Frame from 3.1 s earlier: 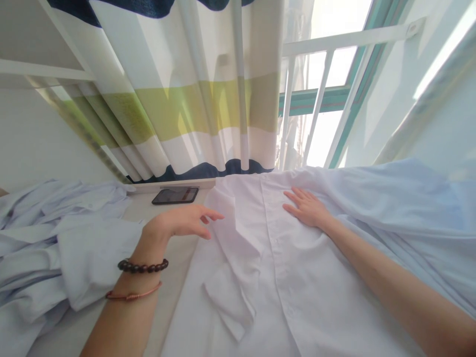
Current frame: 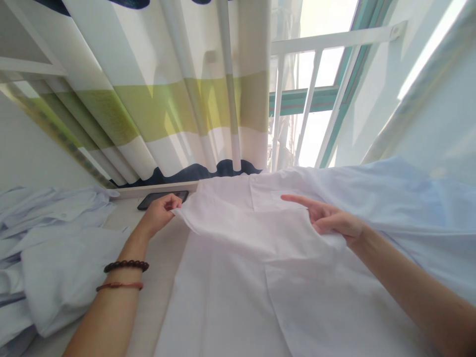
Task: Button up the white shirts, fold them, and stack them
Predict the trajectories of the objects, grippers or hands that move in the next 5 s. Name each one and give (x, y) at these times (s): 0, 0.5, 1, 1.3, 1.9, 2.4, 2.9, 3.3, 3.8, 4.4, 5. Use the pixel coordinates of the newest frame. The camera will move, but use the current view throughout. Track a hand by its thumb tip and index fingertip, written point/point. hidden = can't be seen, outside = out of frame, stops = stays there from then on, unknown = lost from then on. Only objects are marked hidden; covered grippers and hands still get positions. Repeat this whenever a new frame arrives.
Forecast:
white button-up shirt: (268, 273) (268, 274) (268, 267) (262, 264) (254, 259) (260, 264) (259, 267) (262, 267) (262, 266) (262, 265) (268, 273)
left hand: (186, 210)/(175, 210) (189, 221)/(188, 208) (187, 224)/(188, 216) (181, 231)/(187, 230) (193, 214)/(198, 209) (184, 239)/(187, 221) (180, 244)/(184, 246) (177, 234)/(186, 220) (184, 230)/(186, 234) (171, 234)/(177, 236) (201, 218)/(209, 216)
right hand: (316, 233)/(282, 200) (313, 241)/(297, 228) (294, 232)/(288, 224) (221, 206)/(222, 198) (230, 219)/(230, 205) (220, 197)/(223, 212) (217, 196)/(220, 198) (215, 190)/(221, 196) (208, 185)/(211, 186) (217, 222)/(218, 208) (290, 236)/(294, 235)

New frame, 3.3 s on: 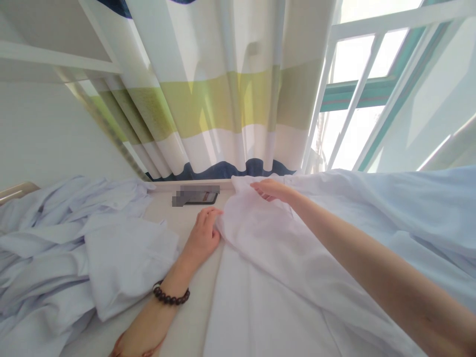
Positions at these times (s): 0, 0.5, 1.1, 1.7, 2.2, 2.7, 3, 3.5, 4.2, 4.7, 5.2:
white button-up shirt: (309, 278) (307, 276) (307, 275) (322, 286) (320, 285) (319, 288) (317, 282) (317, 282) (317, 282) (317, 282) (311, 277)
left hand: (214, 230)/(223, 216) (221, 227)/(222, 231) (208, 229)/(214, 232) (240, 216)/(246, 214) (265, 218)/(257, 204) (263, 220)/(256, 205) (262, 220)/(256, 204) (270, 217)/(257, 214) (285, 219)/(273, 203) (285, 219)/(273, 204) (288, 218)/(283, 208)
right hand: (251, 188)/(256, 194) (242, 182)/(244, 183) (254, 221)/(253, 207) (348, 247)/(349, 245) (410, 258)/(401, 264) (400, 271)/(406, 282) (429, 274)/(443, 281) (459, 290)/(433, 283) (333, 229)/(329, 211) (419, 191)/(416, 180) outside

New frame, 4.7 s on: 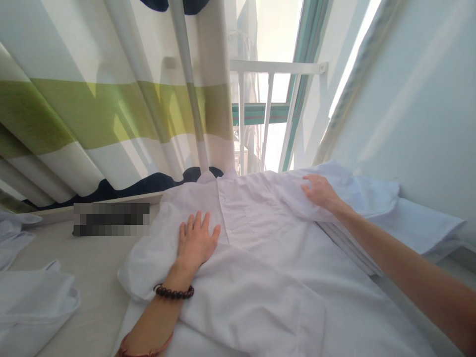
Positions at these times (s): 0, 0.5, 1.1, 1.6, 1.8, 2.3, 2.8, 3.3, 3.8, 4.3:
white button-up shirt: (238, 278) (240, 274) (242, 279) (245, 275) (243, 277) (242, 282) (244, 286) (244, 288) (238, 280) (228, 262)
left hand: (216, 226)/(206, 215) (218, 225)/(216, 216) (217, 225)/(216, 217) (212, 217)/(218, 221) (215, 219)/(220, 223) (218, 223)/(222, 226) (220, 225)/(224, 229) (233, 241)/(228, 246) (234, 250)/(228, 255) (213, 201)/(204, 190)
right hand: (301, 185)/(301, 178) (351, 185)/(360, 182) (364, 179)/(358, 175) (200, 346)/(182, 310) outside/(160, 354) (226, 353)/(228, 305) outside (250, 314)/(240, 324) (255, 207)/(256, 199) (243, 172)/(249, 169)

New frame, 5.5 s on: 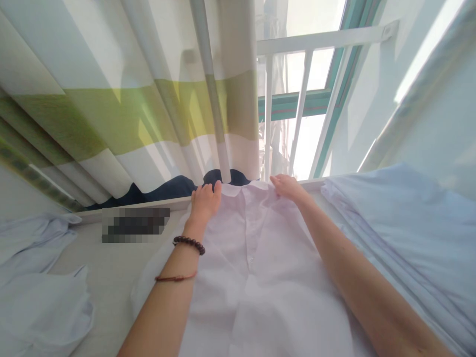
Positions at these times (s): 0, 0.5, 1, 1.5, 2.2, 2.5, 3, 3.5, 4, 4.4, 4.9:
white button-up shirt: (249, 278) (253, 267) (253, 270) (253, 272) outside (263, 339) (263, 302) (262, 302) (263, 296) (255, 305) (256, 314)
left hand: (219, 184)/(217, 190) (228, 188)/(226, 182) (227, 201)/(226, 183) (215, 177)/(212, 171) (218, 270)/(229, 268) (219, 285)/(218, 255) (238, 229)/(231, 214) (234, 226)/(230, 212) (235, 220)/(231, 207) (203, 217)/(208, 200) (200, 225)/(205, 200)
right hand: (273, 177)/(271, 184) (263, 179)/(269, 176) (270, 174)/(271, 177) (268, 171)/(265, 170) (322, 322)/(296, 300) (273, 255)/(266, 235) (279, 214)/(274, 202) (278, 212)/(273, 201) (276, 207)/(272, 198) (258, 240)/(252, 218) (262, 212)/(251, 216)

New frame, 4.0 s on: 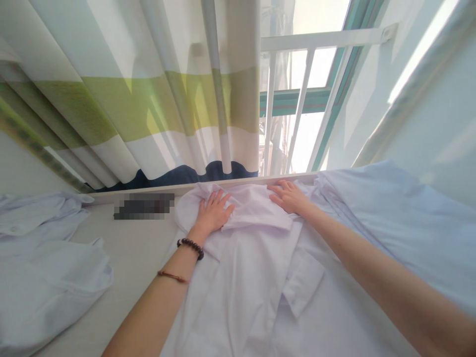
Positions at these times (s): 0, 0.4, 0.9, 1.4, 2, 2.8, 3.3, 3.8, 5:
white button-up shirt: (254, 270) (247, 272) (248, 276) (249, 281) (253, 281) (252, 253) (255, 258) stops
left hand: (232, 205)/(229, 194) (204, 200)/(209, 186) (202, 207)/(207, 185) (189, 212)/(185, 210) (218, 211)/(226, 204) (192, 176)/(196, 173) (207, 227)/(228, 211) (217, 198)/(220, 197) unknown
right hand: (271, 195)/(268, 187) (253, 220)/(248, 202) (257, 193)/(247, 197) (279, 205)/(267, 202) (282, 191)/(274, 188) (297, 172)/(295, 165) (303, 213)/(280, 202) (299, 195)/(288, 195) (290, 198)/(286, 190)

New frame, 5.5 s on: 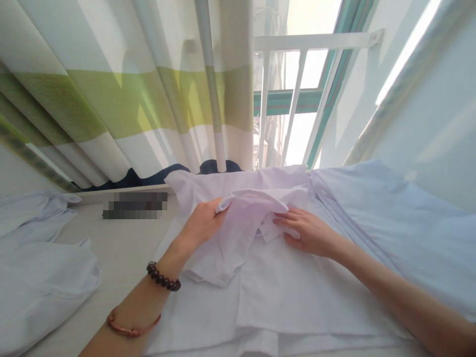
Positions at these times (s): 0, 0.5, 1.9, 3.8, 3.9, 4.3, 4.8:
white button-up shirt: (253, 258) (253, 260) (255, 269) (241, 273) (241, 274) (247, 277) (247, 277)
left hand: (232, 203)/(227, 216) (231, 197)/(224, 212) (190, 273)/(203, 267) (149, 205)/(142, 202) (155, 201)/(151, 195) (208, 219)/(209, 206) (187, 225)/(182, 212)
right hand: (285, 233)/(271, 224) (302, 241)/(295, 244) (331, 261)/(318, 263) (293, 174)/(290, 176) (289, 175)/(292, 172) (261, 199)/(263, 191) (274, 192)/(279, 184)

